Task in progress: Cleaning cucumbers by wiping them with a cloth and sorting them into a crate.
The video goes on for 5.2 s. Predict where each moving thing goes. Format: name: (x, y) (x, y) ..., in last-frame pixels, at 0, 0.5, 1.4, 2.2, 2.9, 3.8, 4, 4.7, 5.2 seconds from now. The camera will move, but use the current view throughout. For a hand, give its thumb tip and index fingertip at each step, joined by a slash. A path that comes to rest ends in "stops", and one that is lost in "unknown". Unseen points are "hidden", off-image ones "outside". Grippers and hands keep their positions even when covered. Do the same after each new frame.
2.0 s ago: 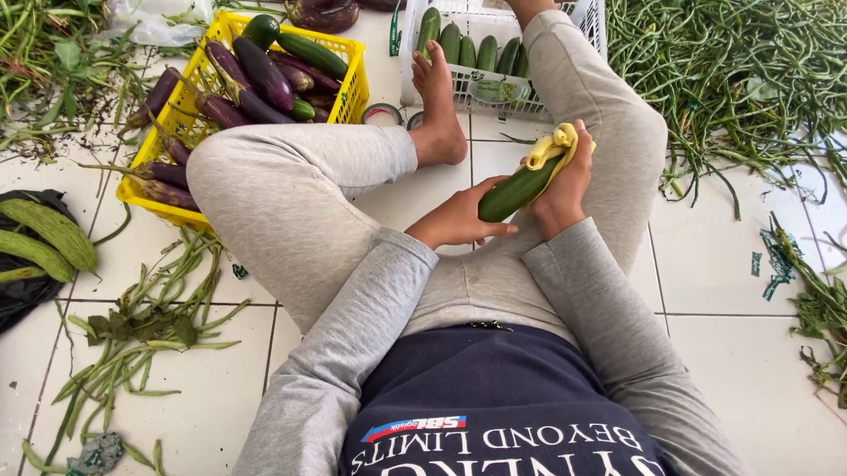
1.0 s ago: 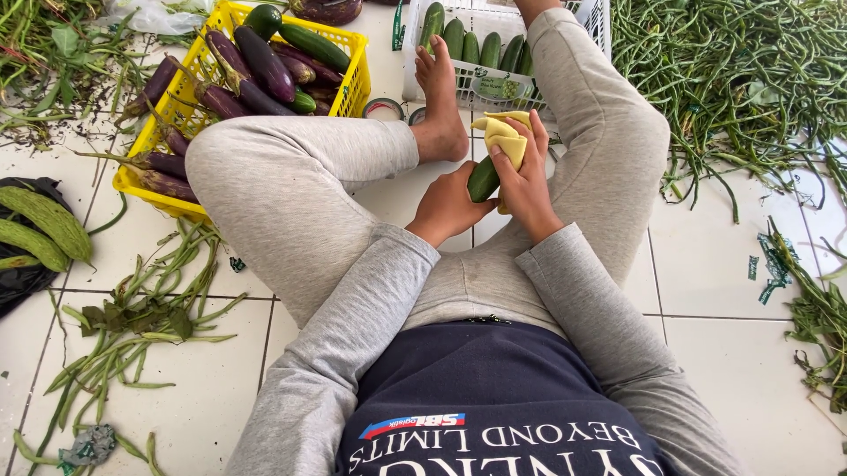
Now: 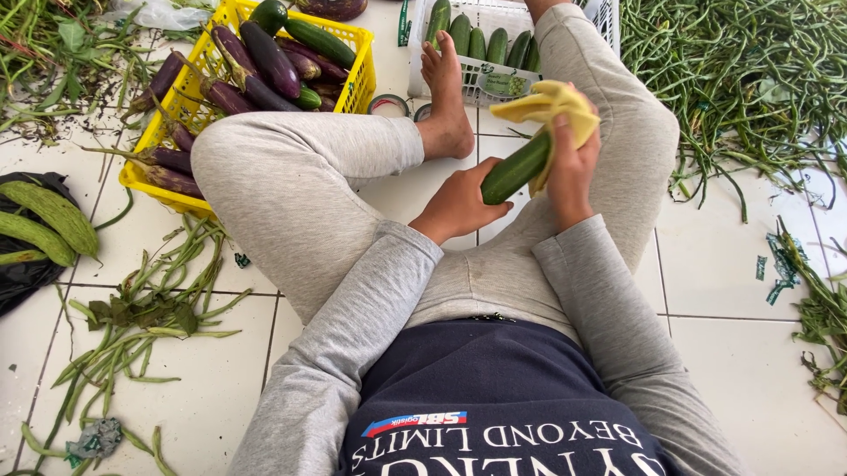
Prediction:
yellow cloth: (556, 111) (561, 116) (533, 119) outside outside (542, 22) (512, 45) (537, 2) (540, 27)
green cucumber: (520, 165) (523, 166) (502, 115) (525, 80) (438, 16) (514, 37) (482, 3) (531, 35) (518, 56)
left hand: (506, 209)/(506, 173) (511, 209)/(513, 146) (460, 124)/(474, 87) (504, 143)/(497, 51) (427, 33)/(421, 13) (481, 10)/(493, 13) outside (526, 44)/(525, 27) (506, 79)/(506, 46)
right hand: (548, 124)/(565, 92) (586, 122)/(567, 109) (532, 157)/(507, 155) outside outside/(476, 10) (562, 13)/(548, 22) (524, 13)/(512, 27) (563, 7)/(547, 5) (531, 26)/(539, 25)

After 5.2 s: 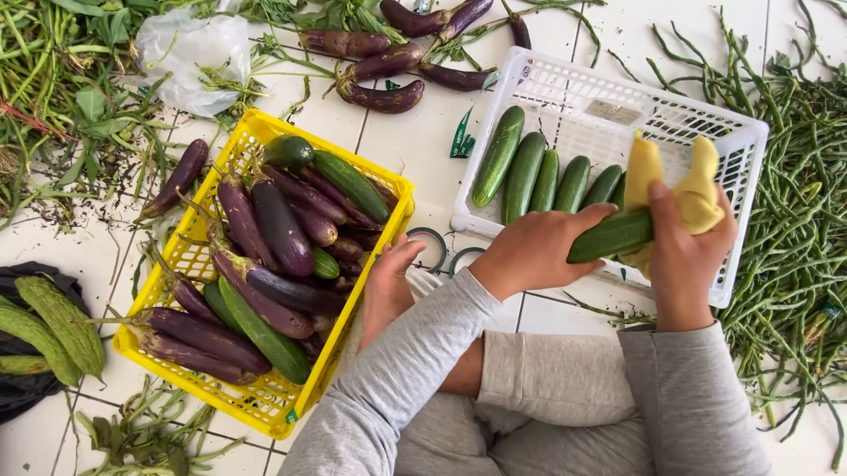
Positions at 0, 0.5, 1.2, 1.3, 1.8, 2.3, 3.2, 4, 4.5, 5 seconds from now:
yellow cloth: (675, 192) (694, 208) (647, 166) (641, 170) (661, 226) (605, 222) (663, 221) (568, 270) (447, 328) (447, 326)
green cucumber: (625, 231) (630, 240) (602, 231) (594, 212) (611, 199) (565, 163) (546, 176) (543, 192) stops
long purple eggplant: (262, 300) (262, 300) (262, 300) (262, 300) (262, 300) (262, 300) (262, 300) (262, 300) (231, 273) (233, 259)
left hand: (596, 268)/(611, 213) (609, 282)/(618, 224) (599, 273)/(621, 199) (590, 252)/(613, 185) (600, 223)/(582, 151) (572, 171)/(550, 126) (542, 211)/(533, 180) (282, 295)/(214, 279) (262, 286)/(218, 273) (248, 269)/(222, 260)
right hand: (661, 188)/(676, 183) (720, 208)/(695, 204) (635, 214)/(624, 170) (626, 231)/(624, 165) (742, 204)/(692, 173) (633, 197)/(598, 213) (734, 200)/(681, 181) (653, 232)/(571, 216) (454, 362)/(447, 317) (453, 358)/(446, 317)

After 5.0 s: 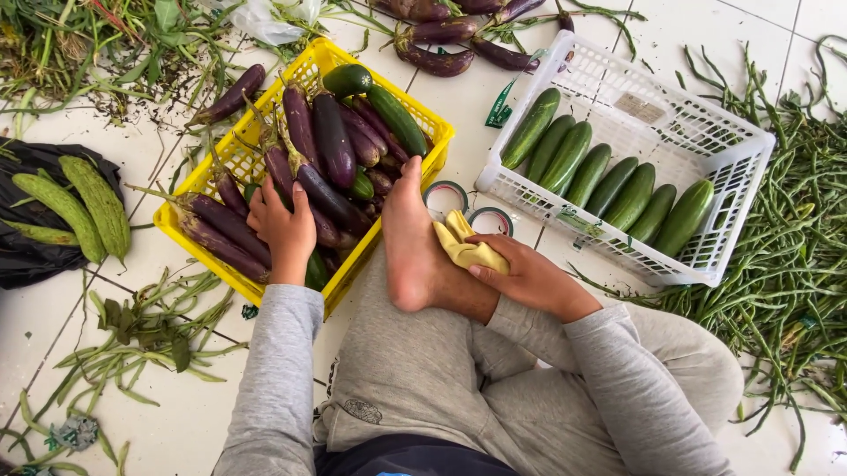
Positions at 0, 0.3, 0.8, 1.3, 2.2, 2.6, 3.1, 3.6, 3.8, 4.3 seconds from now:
yellow cloth: (468, 246) (467, 243) (467, 240) (467, 240) (469, 244) (467, 244) (468, 242) (467, 235) (469, 231) (694, 148)
dark green cucumber: (397, 120) (397, 120) (397, 120) (397, 120) (397, 120) (397, 120) (397, 120) (403, 115) (408, 73) (650, 122)
dark eggplant with pale neck: (328, 198) (328, 197) (328, 194) (320, 188) hidden hidden hidden hidden hidden (347, 188)
left hand: (295, 184)/(270, 176) (291, 184)/(265, 171) (318, 172)/(274, 161) (344, 177)/(293, 162) (355, 164)/(307, 133) (378, 153)/(340, 112) (385, 145)/(394, 113) (392, 131)/(395, 104) (413, 80)/(399, 67) (649, 124)/(637, 100)
right hand: (471, 270)/(467, 242) (470, 267)/(465, 241) (469, 262)/(465, 238) (470, 262)/(466, 239) (474, 268)/(470, 242) (473, 265)/(470, 240) (472, 264)/(471, 240) (473, 253)/(470, 233) (479, 245)/(473, 228) (684, 177)/(689, 142)

